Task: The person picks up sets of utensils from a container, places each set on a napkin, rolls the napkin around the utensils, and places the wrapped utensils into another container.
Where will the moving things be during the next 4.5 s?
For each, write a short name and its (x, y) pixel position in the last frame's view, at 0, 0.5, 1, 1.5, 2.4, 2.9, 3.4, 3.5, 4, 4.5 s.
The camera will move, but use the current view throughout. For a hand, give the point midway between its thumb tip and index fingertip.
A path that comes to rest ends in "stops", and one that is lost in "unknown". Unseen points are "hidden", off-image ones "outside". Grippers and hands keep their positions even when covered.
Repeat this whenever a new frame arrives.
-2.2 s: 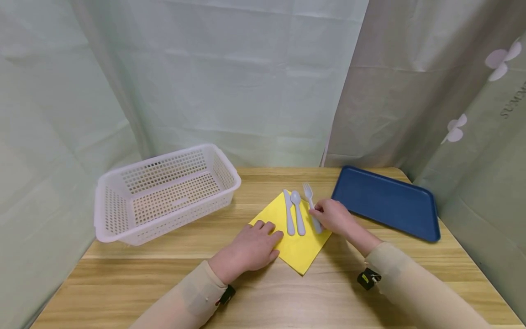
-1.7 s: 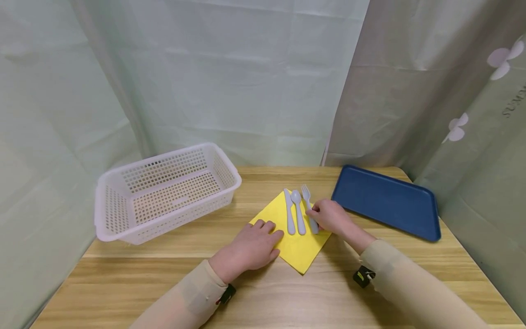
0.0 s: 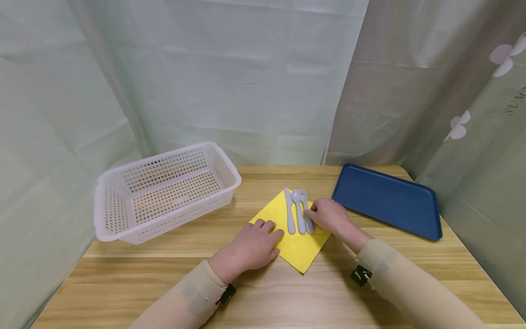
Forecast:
right hand: (300, 217) (302, 218) (305, 220) (306, 226) (307, 249) stops

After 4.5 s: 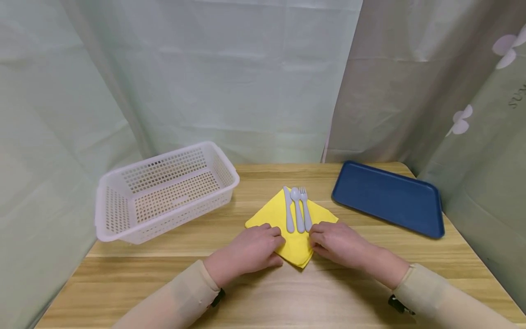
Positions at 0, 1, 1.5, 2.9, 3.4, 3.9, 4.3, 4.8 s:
left hand: (270, 257) (274, 254) (272, 246) (268, 225) stops
right hand: (305, 250) (305, 243) (304, 244) (303, 222) stops

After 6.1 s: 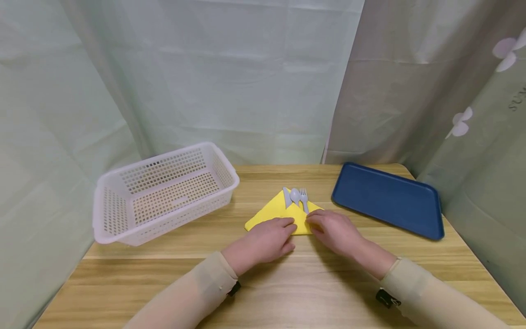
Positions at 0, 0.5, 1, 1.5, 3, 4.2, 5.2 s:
right hand: (302, 228) (304, 227) (306, 227) (308, 226) (318, 224) (319, 232) (319, 229)

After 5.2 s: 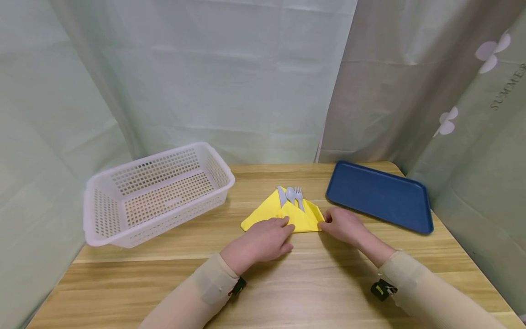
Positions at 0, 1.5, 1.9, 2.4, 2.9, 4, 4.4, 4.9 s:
right hand: (315, 227) (308, 229) (305, 229) (300, 227) (297, 227) (293, 229) (294, 231) (295, 233)

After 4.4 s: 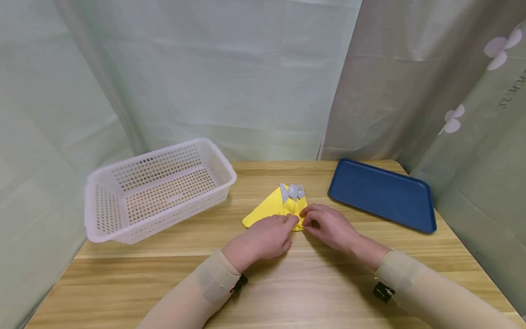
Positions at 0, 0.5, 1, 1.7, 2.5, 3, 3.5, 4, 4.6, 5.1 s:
right hand: (296, 229) (296, 231) (298, 230) (301, 233) (300, 232) (301, 233) (300, 233) (300, 234) (298, 223) (297, 214)

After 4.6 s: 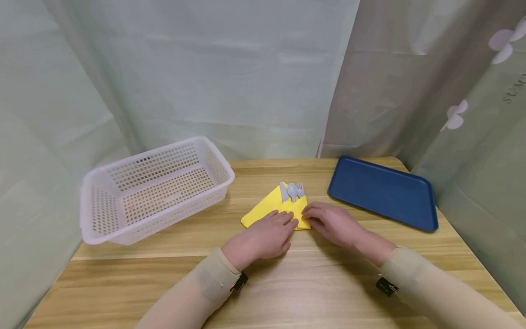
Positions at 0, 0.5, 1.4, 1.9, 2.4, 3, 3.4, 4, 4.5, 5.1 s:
left hand: (285, 232) (286, 234) (285, 234) (284, 234) (284, 231) (278, 232) (263, 226) (245, 219) (244, 223) (246, 227)
right hand: (297, 222) (296, 213) (298, 227) (297, 233) stops

